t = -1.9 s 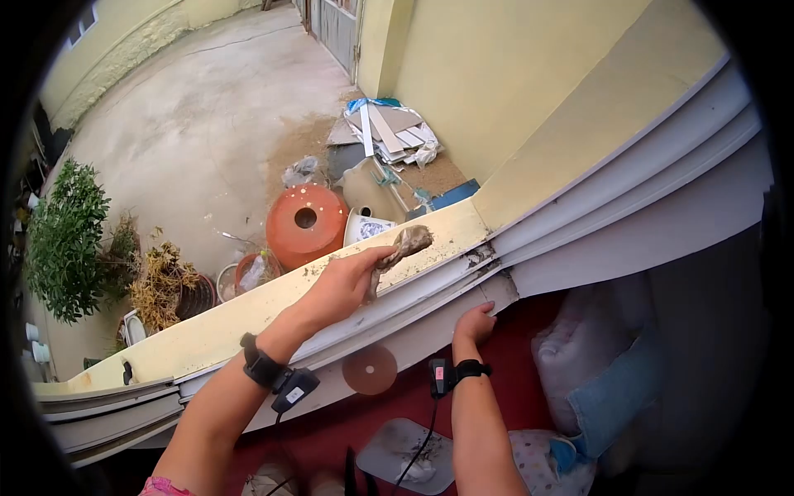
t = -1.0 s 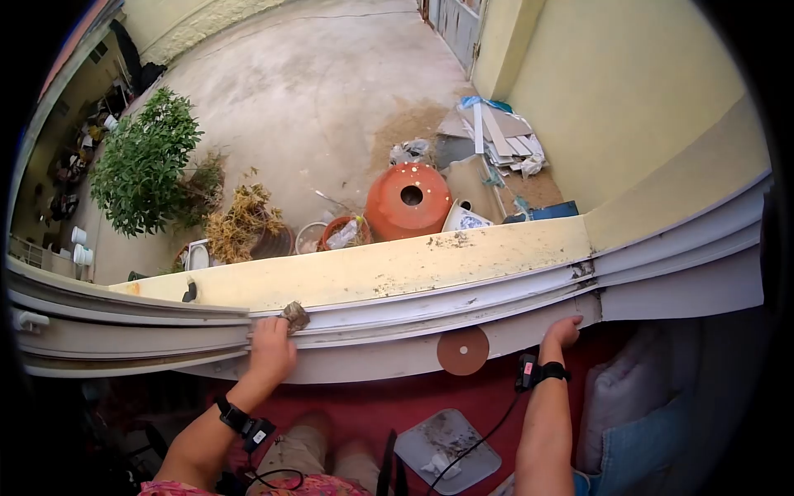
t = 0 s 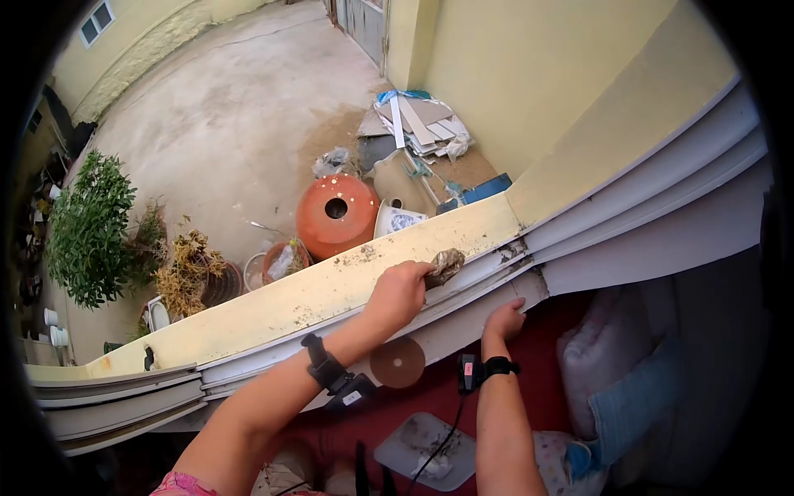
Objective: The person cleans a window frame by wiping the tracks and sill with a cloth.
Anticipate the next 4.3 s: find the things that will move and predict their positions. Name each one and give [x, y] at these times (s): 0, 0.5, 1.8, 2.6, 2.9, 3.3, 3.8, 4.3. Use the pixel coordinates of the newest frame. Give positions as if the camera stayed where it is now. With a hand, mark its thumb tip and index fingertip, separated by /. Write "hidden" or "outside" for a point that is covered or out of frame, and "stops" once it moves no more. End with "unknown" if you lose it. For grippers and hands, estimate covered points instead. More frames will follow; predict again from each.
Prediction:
dirty white cloth: [444, 265] [369, 315] [372, 315] [412, 297] [376, 314] [422, 295] [229, 361] [225, 388]
left hand: [419, 278]/[430, 268] [348, 337]/[368, 323] [353, 332]/[354, 330] [392, 314]/[393, 312] [355, 332]/[358, 329] [406, 308]/[409, 305] [224, 378]/[223, 368] [229, 404]/[222, 394]

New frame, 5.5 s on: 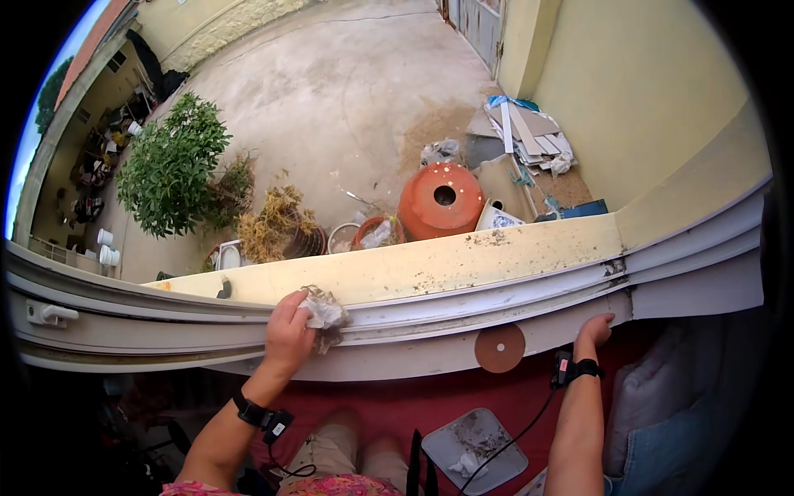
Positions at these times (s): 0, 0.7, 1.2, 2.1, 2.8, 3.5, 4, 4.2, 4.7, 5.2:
dirty white cloth: [324, 314] [329, 321] [304, 259] [309, 313] [318, 320] [458, 303] [550, 285] [537, 290] [357, 318] [313, 321]
left hand: [308, 326]/[309, 315] [319, 324]/[321, 306] [286, 281]/[281, 265] [295, 327]/[291, 323] [331, 361]/[321, 346] [462, 351]/[457, 338] [541, 336]/[544, 311] [515, 342]/[522, 316] [346, 359]/[346, 348] [307, 353]/[298, 348]

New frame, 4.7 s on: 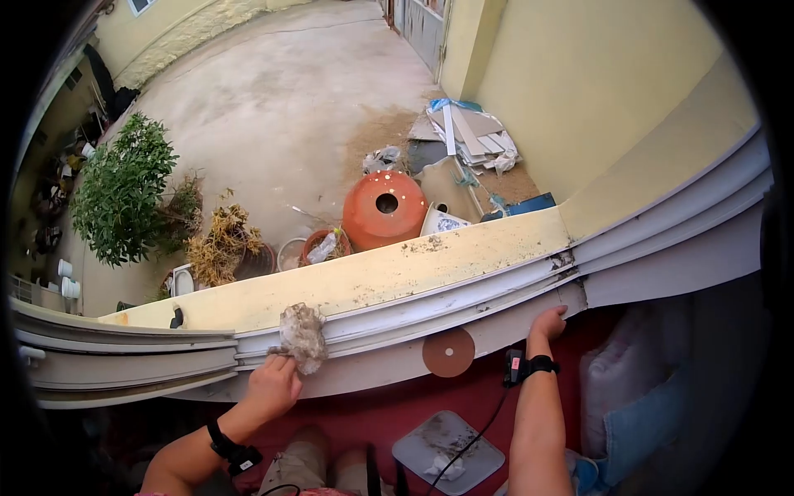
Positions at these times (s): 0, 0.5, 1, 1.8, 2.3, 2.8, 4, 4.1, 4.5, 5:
dirty white cloth: [301, 336] [261, 342] [302, 335] [470, 298] [499, 287] [551, 262] [459, 290] [468, 286] [512, 273] [495, 278]
left hand: [296, 378]/[294, 367] [259, 375]/[250, 370] [314, 371]/[302, 367] [437, 316]/[458, 313] [481, 314]/[484, 307] [540, 289]/[545, 280] [462, 317]/[480, 308] [477, 310]/[488, 299] [525, 287]/[530, 283] [505, 299]/[515, 292]

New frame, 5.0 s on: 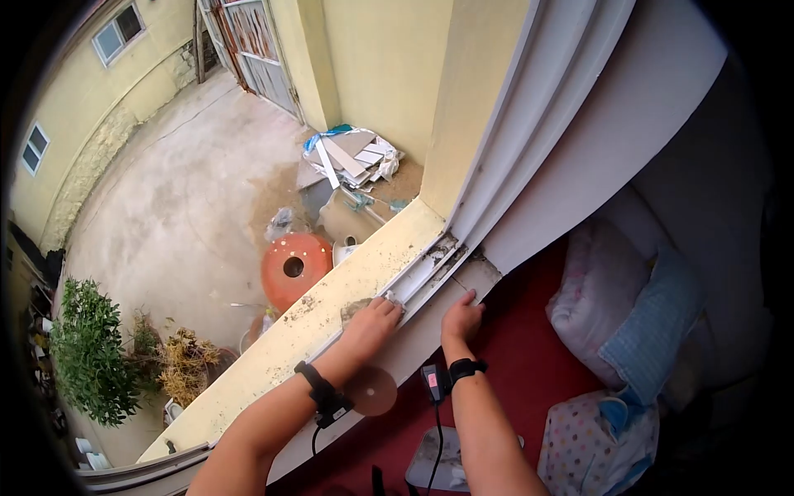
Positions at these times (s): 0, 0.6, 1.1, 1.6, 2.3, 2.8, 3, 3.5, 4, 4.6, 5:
dirty white cloth: [371, 309] [376, 308] [371, 313] [267, 387] [222, 445] [324, 364] [367, 326] [289, 323] [225, 456] [244, 449] [301, 403]
left hand: [392, 323]/[399, 311] [394, 319]/[398, 312] [363, 327]/[371, 318] [265, 406]/[268, 398] [233, 455]/[229, 446] [324, 374]/[324, 372] [362, 339]/[364, 337] [283, 346]/[288, 331] [234, 471]/[232, 462] [268, 452]/[261, 450] [323, 403]/[320, 407]

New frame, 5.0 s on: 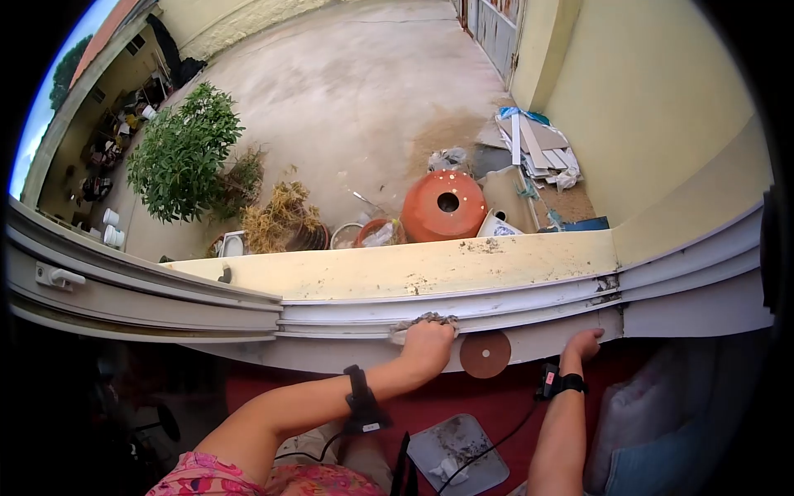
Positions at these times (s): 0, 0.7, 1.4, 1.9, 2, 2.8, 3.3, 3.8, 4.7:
dirty white cloth: [424, 325] [318, 306] [292, 315] [308, 320] [336, 321] [489, 319] [569, 304] [619, 280] [617, 284]
left hand: [446, 338]/[440, 339] [302, 318]/[303, 302] [284, 329]/[292, 320] [312, 340]/[315, 336] [340, 342]/[342, 339] [463, 351]/[481, 329] [544, 329]/[562, 310] [601, 283]/[611, 276] [607, 286]/[617, 282]

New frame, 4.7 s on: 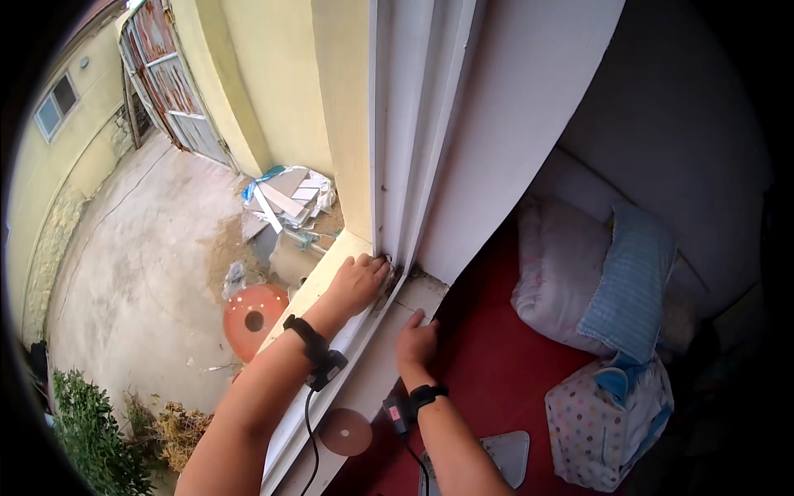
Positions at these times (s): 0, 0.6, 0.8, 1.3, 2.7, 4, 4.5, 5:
dirty white cloth: [386, 268] [378, 289] [375, 294] [245, 295] [316, 289] [365, 324] [359, 320] [353, 316]
left hand: [377, 281]/[385, 265] [373, 301]/[368, 296] [364, 300]/[360, 296] [238, 297]/[243, 283] [309, 294]/[313, 285] [353, 329]/[352, 324] [235, 315]/[235, 307] [349, 330]/[349, 324]

